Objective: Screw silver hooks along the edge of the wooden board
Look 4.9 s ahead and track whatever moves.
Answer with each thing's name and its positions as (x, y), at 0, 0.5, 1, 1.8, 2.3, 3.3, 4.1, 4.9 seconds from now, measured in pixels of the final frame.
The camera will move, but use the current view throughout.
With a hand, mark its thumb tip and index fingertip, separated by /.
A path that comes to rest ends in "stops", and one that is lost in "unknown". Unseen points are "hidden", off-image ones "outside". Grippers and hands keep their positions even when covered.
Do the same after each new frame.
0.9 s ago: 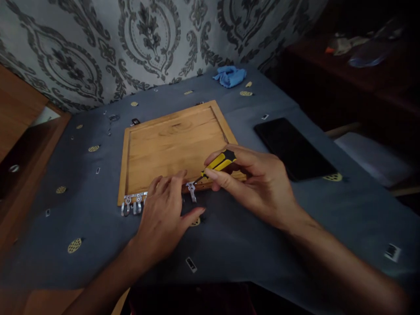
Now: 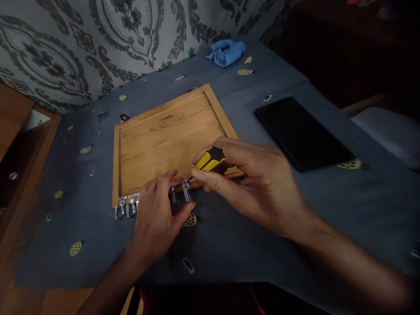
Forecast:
yellow and black screwdriver: (207, 162) (204, 164) (203, 165) (199, 168) (189, 172) (192, 169) stops
left hand: (188, 197)/(179, 174) (185, 201)/(167, 164) (186, 200)/(177, 172) (131, 190)/(132, 178) (85, 160)/(90, 158) (105, 138)/(101, 134) (104, 139)/(103, 138) (103, 141)/(108, 138)
right hand: (190, 171)/(194, 174) (190, 171)/(199, 178) (188, 174)/(197, 177) (185, 175)/(192, 178) (175, 178)/(184, 171) (174, 179)/(195, 177) (173, 184)/(189, 171) (175, 181)/(192, 171)

